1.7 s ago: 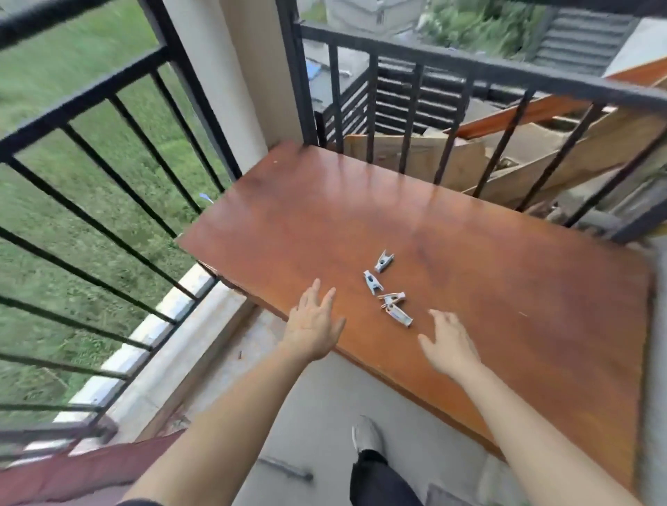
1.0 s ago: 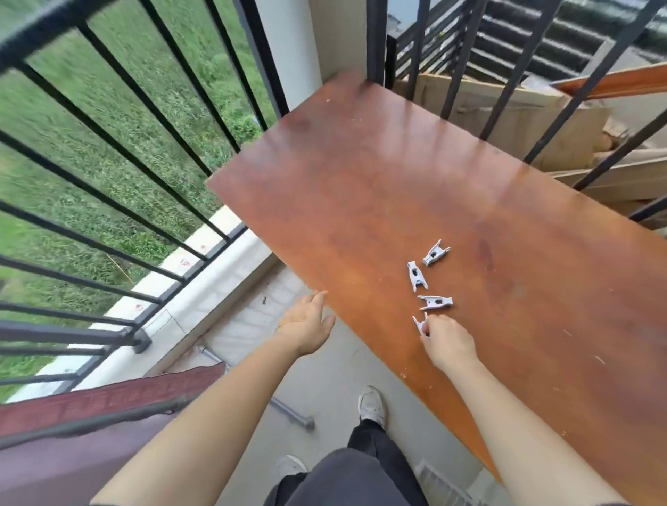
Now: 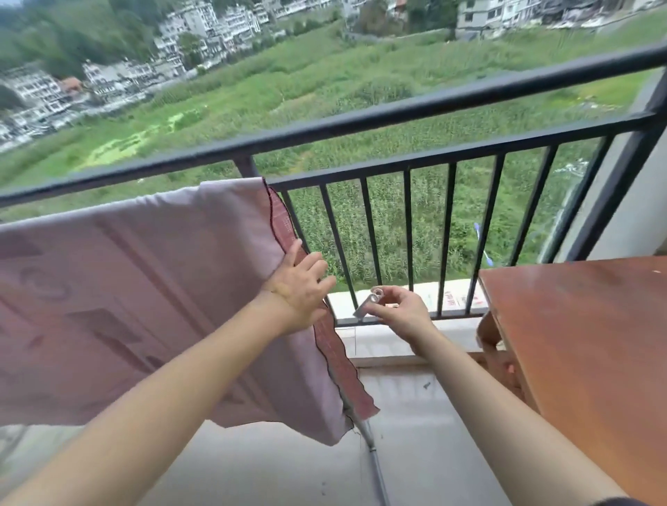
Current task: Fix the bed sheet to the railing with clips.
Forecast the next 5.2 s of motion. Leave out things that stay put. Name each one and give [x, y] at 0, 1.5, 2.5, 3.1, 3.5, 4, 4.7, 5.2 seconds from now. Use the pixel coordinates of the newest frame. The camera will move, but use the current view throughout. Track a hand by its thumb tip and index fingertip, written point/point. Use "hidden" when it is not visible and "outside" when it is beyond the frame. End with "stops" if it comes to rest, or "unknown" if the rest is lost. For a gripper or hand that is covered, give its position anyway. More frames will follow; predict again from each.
gray plastic clip: [368, 304] [304, 269] hidden hidden hidden hidden hidden hidden
gray plastic clip: outside outside outside outside [589, 429] [422, 396] [408, 401] [390, 393]
pink patterned bed sheet: [146, 303] [168, 329] [326, 373] [326, 373] [326, 373] [258, 345] [274, 336] [271, 339]
left hand: [326, 313]/[328, 279] [313, 228]/[297, 234] [589, 416]/[587, 379] [572, 484]/[576, 455] [505, 444]/[503, 429] [348, 394]/[349, 389] [375, 385]/[374, 383] [335, 368]/[345, 366]
right hand: [361, 312]/[371, 297] [321, 262]/[327, 252] outside outside [590, 448]/[597, 437] [425, 408]/[429, 398] [408, 411]/[418, 402] [394, 403]/[397, 394]

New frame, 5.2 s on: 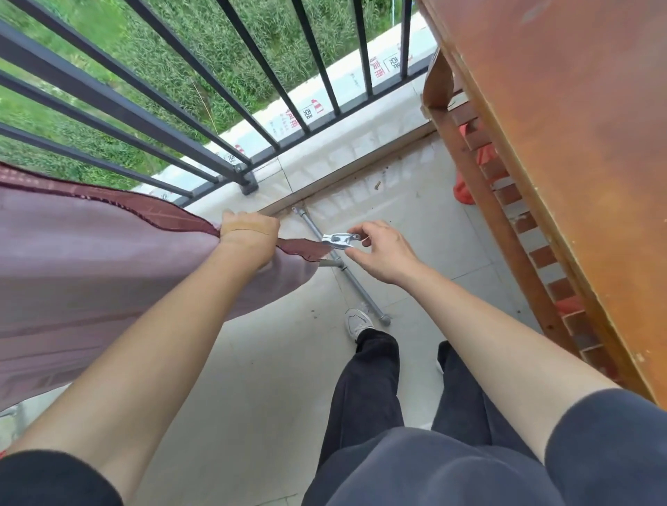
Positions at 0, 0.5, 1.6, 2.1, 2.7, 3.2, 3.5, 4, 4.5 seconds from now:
gray plastic clip: [340, 240] [315, 242] [295, 245] [297, 245] [299, 246] [299, 246] [299, 246] hidden hidden
gray plastic clip: outside outside outside outside outside [552, 250] [320, 308] outside outside
pink patterned bed sheet: [109, 266] [110, 273] [111, 274] outside stops
left hand: [252, 247]/[267, 233] [268, 244]/[281, 240] [277, 241]/[289, 242] [347, 213]/[334, 186] [622, 282]/[626, 251] [485, 256]/[467, 234] [255, 376]/[223, 351] outside outside
right hand: [348, 250]/[348, 235] [328, 241]/[325, 234] [302, 247]/[300, 232] [422, 230]/[437, 199] outside [550, 254]/[550, 238] [305, 336]/[303, 303] outside outside

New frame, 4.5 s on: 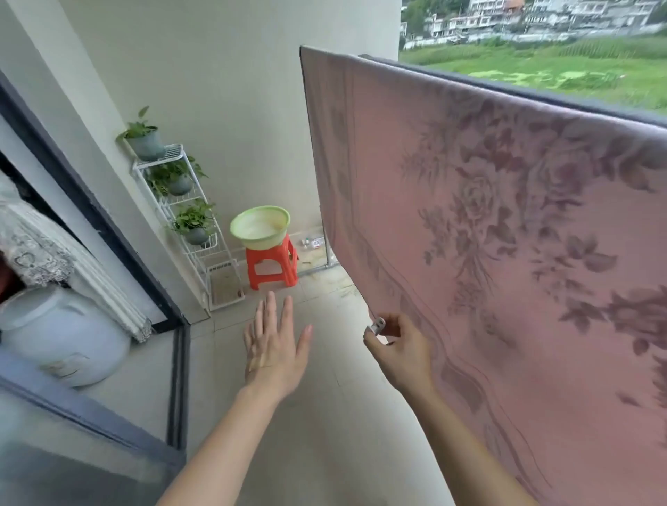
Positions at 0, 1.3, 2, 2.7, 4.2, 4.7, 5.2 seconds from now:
gray plastic clip: [376, 327] [294, 115] [297, 34] [300, 40] [306, 38] [299, 42] [292, 77]
pink patterned bed sheet: [500, 240] [500, 240] [311, 103] [299, 92] [316, 111] [317, 108] [316, 113]
left hand: [304, 323]/[285, 294] [274, 118]/[269, 113] [302, 73]/[305, 77] [300, 76]/[299, 77] [306, 86]/[315, 96] [304, 98]/[310, 103] [307, 104]/[308, 105]
right hand: [371, 331]/[376, 324] [295, 113]/[300, 111] [294, 29]/[306, 28] [298, 42]/[303, 40] [299, 35]/[310, 32] [294, 41]/[303, 36] [288, 74]/[291, 66]

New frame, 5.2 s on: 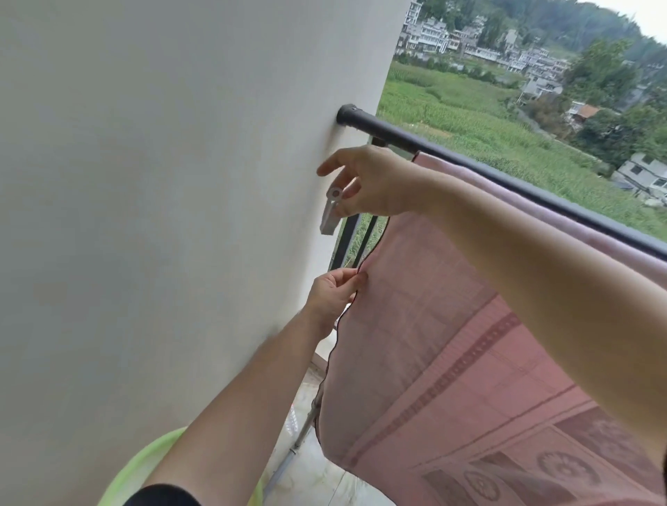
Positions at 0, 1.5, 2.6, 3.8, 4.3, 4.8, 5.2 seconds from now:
gray plastic clip: [330, 212] [349, 292] stops
pink patterned bed sheet: [479, 355] [366, 268] stops
left hand: [365, 276]/[367, 278] [269, 362]/[260, 344] outside unknown
right hand: [333, 213]/[318, 173] [352, 385]/[360, 349] outside unknown

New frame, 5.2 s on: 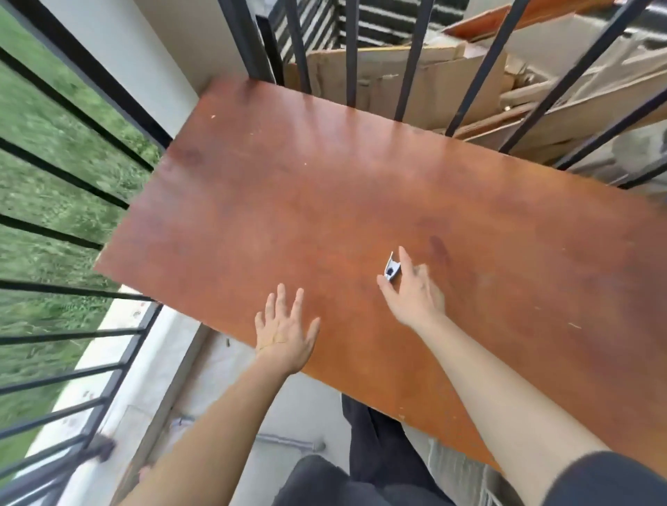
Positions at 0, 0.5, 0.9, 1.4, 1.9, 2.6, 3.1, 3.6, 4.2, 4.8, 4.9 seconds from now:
gray plastic clip: [392, 268] [364, 265] [219, 350] outside hidden hidden hidden hidden hidden hidden hidden
left hand: [315, 314]/[298, 286] [302, 312]/[281, 289] [164, 454]/[122, 431] outside unknown
right hand: [381, 274]/[403, 249] [361, 273]/[360, 252] [210, 368]/[201, 344] outside unknown

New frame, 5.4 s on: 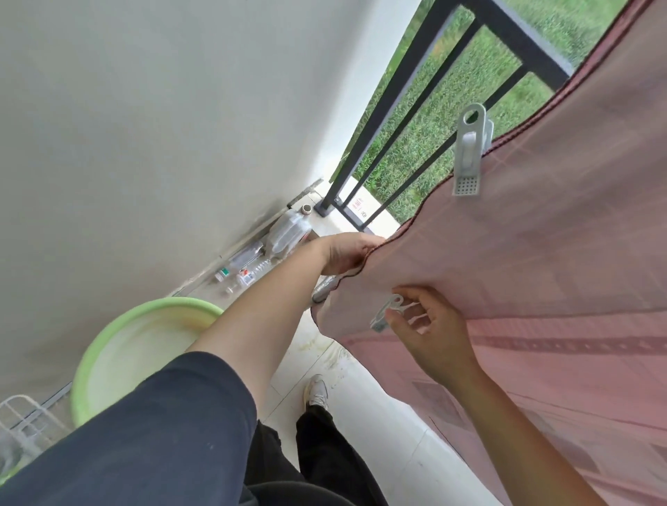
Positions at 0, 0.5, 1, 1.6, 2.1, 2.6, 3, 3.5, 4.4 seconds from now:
gray plastic clip: [388, 313] [365, 288] [373, 273] [372, 277] [367, 275] [344, 272] [346, 268] [344, 267] [328, 259]
pink patterned bed sheet: [542, 282] [541, 293] [510, 303] [497, 307] [495, 303] [487, 302] [493, 308] [490, 302] [421, 338]
left hand: [390, 259]/[399, 268] [377, 230]/[372, 256] [346, 262]/[358, 262] [334, 276]/[343, 276] [330, 293]/[343, 279] [325, 281]/[319, 284] [345, 275]/[357, 266] [329, 276]/[338, 275] [329, 269]/[330, 268]
right hand: [389, 314]/[392, 293] [369, 287]/[374, 272] [371, 275]/[373, 251] [363, 282]/[375, 237] [359, 281]/[373, 238] [341, 276]/[347, 251] [336, 269]/[348, 244] [336, 267]/[346, 245] [316, 252]/[316, 243]

